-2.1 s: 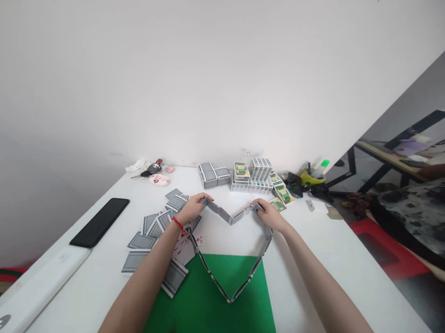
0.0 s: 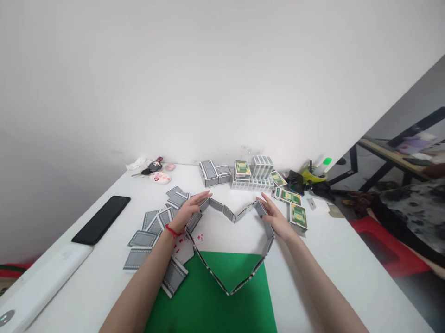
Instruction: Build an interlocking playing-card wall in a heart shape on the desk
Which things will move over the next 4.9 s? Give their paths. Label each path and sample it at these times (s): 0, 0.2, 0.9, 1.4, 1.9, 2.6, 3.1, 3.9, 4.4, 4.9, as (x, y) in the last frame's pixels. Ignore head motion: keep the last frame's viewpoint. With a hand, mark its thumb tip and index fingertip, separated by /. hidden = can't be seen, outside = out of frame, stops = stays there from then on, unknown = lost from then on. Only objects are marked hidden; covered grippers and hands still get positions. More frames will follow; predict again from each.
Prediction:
left hand: (198, 213)/(210, 195) (199, 211)/(213, 199) (189, 242)/(198, 208) (195, 237)/(201, 231) (197, 230)/(201, 234) (193, 242)/(204, 227) (222, 276)/(223, 258) (237, 291)/(235, 271) (246, 297)/(247, 271) (246, 287)/(244, 269)
right hand: (262, 218)/(260, 196) (263, 217)/(254, 201) (245, 210)/(236, 196) (208, 205)/(202, 206) (208, 207)/(203, 210) (251, 204)/(243, 200) (280, 235)/(266, 228) (258, 265)/(256, 261) (276, 227)/(277, 211) (276, 232)/(271, 218)

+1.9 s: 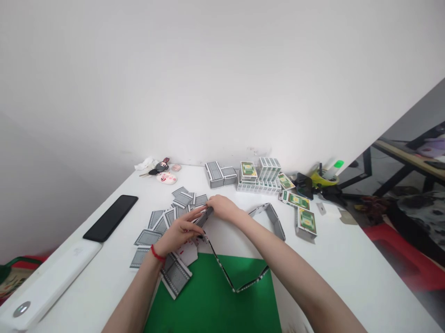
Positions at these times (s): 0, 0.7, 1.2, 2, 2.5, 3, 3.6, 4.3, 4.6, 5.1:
left hand: (201, 232)/(206, 236) (197, 243)/(209, 228) (226, 279)/(228, 261) (241, 296)/(239, 275) (251, 303)/(252, 276) (251, 292)/(249, 273) (202, 248)/(208, 238) (235, 296)/(233, 260) (246, 295)/(247, 281) (267, 290)/(256, 274)
right hand: (213, 208)/(208, 211) (256, 207)/(248, 202) (287, 239)/(272, 232) (264, 271)/(261, 266) (283, 231)/(284, 215) (283, 237)/(277, 222) (283, 255)/(276, 247) (286, 232)/(280, 220) (279, 223)/(274, 220) (281, 225)/(274, 221)

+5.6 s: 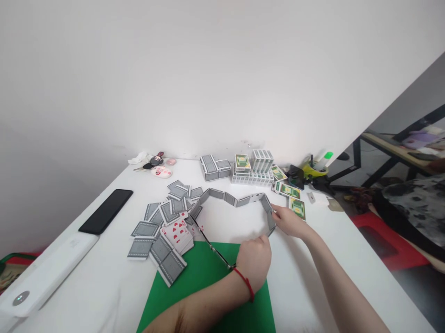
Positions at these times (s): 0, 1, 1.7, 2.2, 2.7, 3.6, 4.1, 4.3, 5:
left hand: (259, 247)/(261, 247) (210, 209)/(213, 212) (202, 238)/(205, 238) (203, 238)/(206, 243) (203, 242)/(209, 227) (188, 204)/(191, 194) (199, 207)/(212, 188) (195, 204)/(209, 188) (195, 200)/(206, 189)
right hand: (273, 214)/(269, 217) (277, 217)/(271, 210) (232, 268)/(230, 265) (232, 265)/(229, 271) (258, 243)/(256, 224) (276, 213)/(282, 199) (267, 211)/(262, 191) (267, 211)/(258, 192) (261, 206)/(248, 194)

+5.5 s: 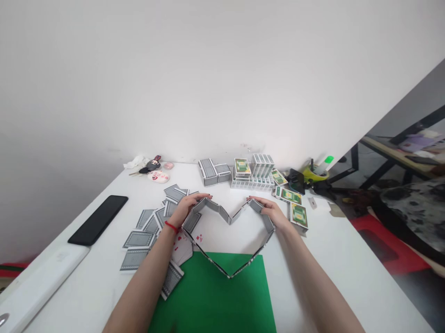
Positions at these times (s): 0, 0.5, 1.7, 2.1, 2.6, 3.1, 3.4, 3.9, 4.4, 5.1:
left hand: (197, 204)/(210, 198) (197, 208)/(211, 202) (232, 226)/(222, 219) (230, 226)/(222, 216) (230, 226)/(224, 221) (229, 225)/(228, 223) (229, 223)/(229, 224) (192, 194)/(196, 193) (176, 214)/(182, 212) (221, 221)/(222, 205)
right hand: (262, 213)/(250, 199) (259, 213)/(248, 200) (235, 227)/(235, 222) (234, 225)/(233, 216) (235, 224)/(234, 220) (238, 220)/(232, 221) (239, 219)/(230, 217) (250, 208)/(240, 201) (232, 214)/(227, 209) (253, 203)/(250, 193)

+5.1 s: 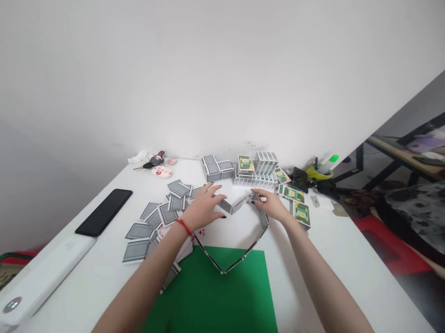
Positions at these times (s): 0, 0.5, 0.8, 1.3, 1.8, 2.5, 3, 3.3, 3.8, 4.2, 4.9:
folded grey-backed playing card: (179, 189) (179, 189) (179, 189) (179, 189) (179, 189) (179, 189) (190, 184) (194, 180) (238, 202) (240, 200) (241, 198)
folded grey-backed playing card: (176, 203) (176, 203) (176, 203) hidden hidden hidden hidden hidden (176, 202) (170, 206) (181, 192)
left hand: (223, 217)/(225, 201) (232, 213)/(228, 205) (232, 213)/(230, 210) (215, 187)/(218, 188) (179, 213)/(191, 205) (180, 212)/(185, 202) (193, 188)/(188, 181) (198, 189)/(194, 174) (183, 211)/(175, 200) (179, 214)/(172, 198) (190, 188)/(192, 181)
right hand: (256, 200)/(252, 190) (256, 202)/(250, 196) (260, 204)/(250, 198) (262, 200)/(257, 186) (278, 204)/(270, 198) (254, 220)/(247, 214) (264, 217)/(257, 214) (253, 211)/(247, 208) (241, 201)/(240, 198) (242, 198)/(241, 197) (244, 197)/(244, 193)

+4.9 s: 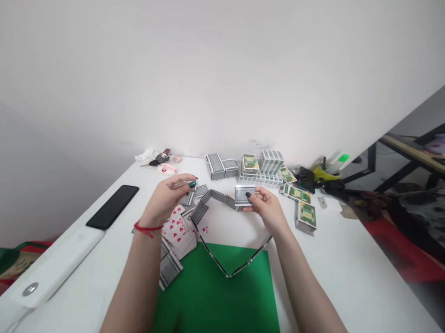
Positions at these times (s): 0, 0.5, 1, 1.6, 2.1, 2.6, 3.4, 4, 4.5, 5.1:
folded grey-backed playing card: (245, 195) (248, 195) (241, 203) (242, 207) (241, 207) (245, 208) (245, 207) (242, 206) (242, 209) (246, 204)
folded grey-backed playing card: (185, 188) (203, 191) (209, 202) (216, 206) (215, 206) (212, 202) (216, 204) (217, 204) (220, 210) (226, 204)
left hand: (194, 185)/(196, 178) (207, 193)/(206, 177) (212, 194)/(215, 192) (218, 198)/(219, 195) (218, 196)/(219, 193) (214, 193)/(215, 190) (217, 193)/(216, 191) (219, 194)/(218, 191) (225, 199)/(226, 198) (186, 199)/(188, 194)
right hand: (248, 195)/(248, 191) (250, 193)/(250, 188) (244, 202)/(245, 194) (244, 201)/(240, 195) (242, 201)/(239, 197) (240, 212)/(244, 208) (244, 205)/(242, 200) (243, 205)/(239, 201) (240, 205)/(239, 202) (244, 203)/(246, 198)

